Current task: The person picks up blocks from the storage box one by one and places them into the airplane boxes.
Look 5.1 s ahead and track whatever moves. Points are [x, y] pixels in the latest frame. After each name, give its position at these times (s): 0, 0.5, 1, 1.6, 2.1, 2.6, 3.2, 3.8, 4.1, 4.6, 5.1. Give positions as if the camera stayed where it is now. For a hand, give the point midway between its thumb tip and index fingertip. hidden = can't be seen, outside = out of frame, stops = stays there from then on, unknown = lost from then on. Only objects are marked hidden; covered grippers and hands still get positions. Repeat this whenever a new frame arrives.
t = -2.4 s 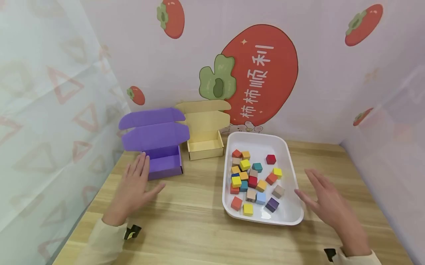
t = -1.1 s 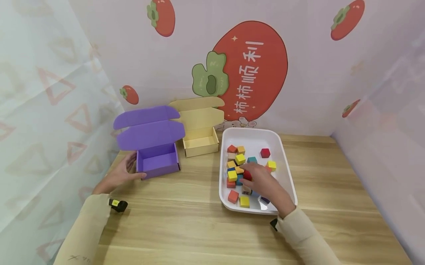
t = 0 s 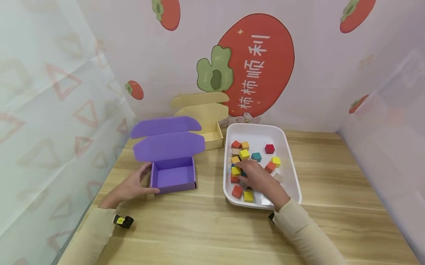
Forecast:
purple cardboard mailer box: [171, 160] [188, 162] [195, 162] stops
yellow wooden cube: [236, 172] [236, 172] [234, 173] [209, 168] [186, 172] [182, 175] [182, 172] stops
left hand: [154, 176] [172, 178] [179, 177] stops
right hand: [235, 175] [236, 176] [234, 175] [209, 170] [186, 174] [182, 175] [185, 174] [195, 174] [215, 173] [236, 186] [235, 194]

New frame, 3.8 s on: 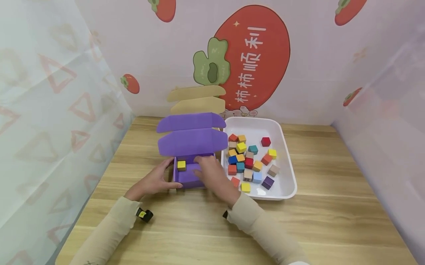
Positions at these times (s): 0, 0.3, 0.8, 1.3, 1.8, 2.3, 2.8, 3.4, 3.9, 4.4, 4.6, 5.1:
orange-red wooden cube: [235, 182] [235, 182] [235, 182] [234, 182] [233, 171] [215, 167] [189, 172] [183, 172] stops
right hand: [193, 167] [212, 166] [233, 179] [232, 186] [233, 176] [213, 170] [187, 174] [183, 175] [183, 173] [207, 169] [222, 171] [245, 185]

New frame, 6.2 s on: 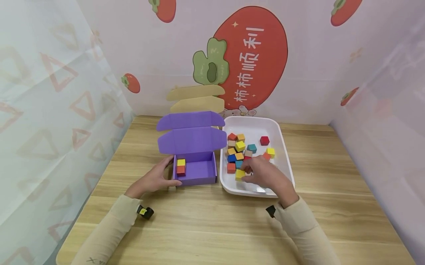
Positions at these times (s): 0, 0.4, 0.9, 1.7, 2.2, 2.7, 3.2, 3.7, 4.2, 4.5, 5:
yellow wooden cube: [240, 175] [224, 167] [195, 167] [180, 174] stops
right hand: [240, 178] [224, 171] [194, 170] [180, 176] [181, 178] [183, 180] [189, 167] [226, 143] [240, 144] stops

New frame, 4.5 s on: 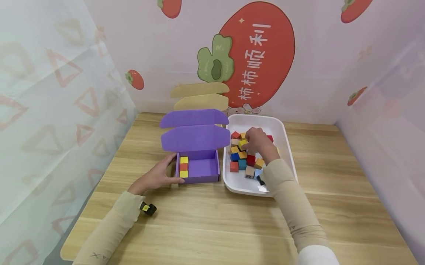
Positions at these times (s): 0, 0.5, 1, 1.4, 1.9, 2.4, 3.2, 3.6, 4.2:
yellow wooden cube: [243, 144] [242, 142] [230, 142] [206, 151] [194, 158] stops
right hand: [243, 145] [241, 143] [228, 144] [206, 152] [192, 159] [190, 161] [192, 159] [199, 156] [247, 161]

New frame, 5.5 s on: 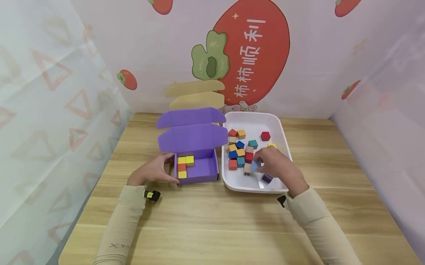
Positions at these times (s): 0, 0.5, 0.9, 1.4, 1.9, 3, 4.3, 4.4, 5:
light blue wooden cube: [256, 166] [222, 157] [197, 162] [190, 167] stops
natural wood cube: [248, 169] [248, 169] [248, 169] [248, 169] [248, 169] [248, 169] [218, 160] [211, 161] [191, 171]
right hand: [254, 168] [221, 158] [196, 163] [189, 169] [190, 167] [247, 171] [219, 164] [212, 164] [192, 172]

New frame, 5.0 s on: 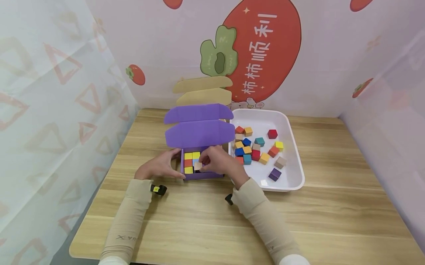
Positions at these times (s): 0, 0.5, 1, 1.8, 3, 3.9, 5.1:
dark purple wooden cube: [275, 174] [275, 174] [275, 174] hidden [272, 170] [216, 154] [203, 157]
right hand: [199, 169] [200, 171] [200, 172] [253, 161] [272, 173] [216, 155] [205, 155]

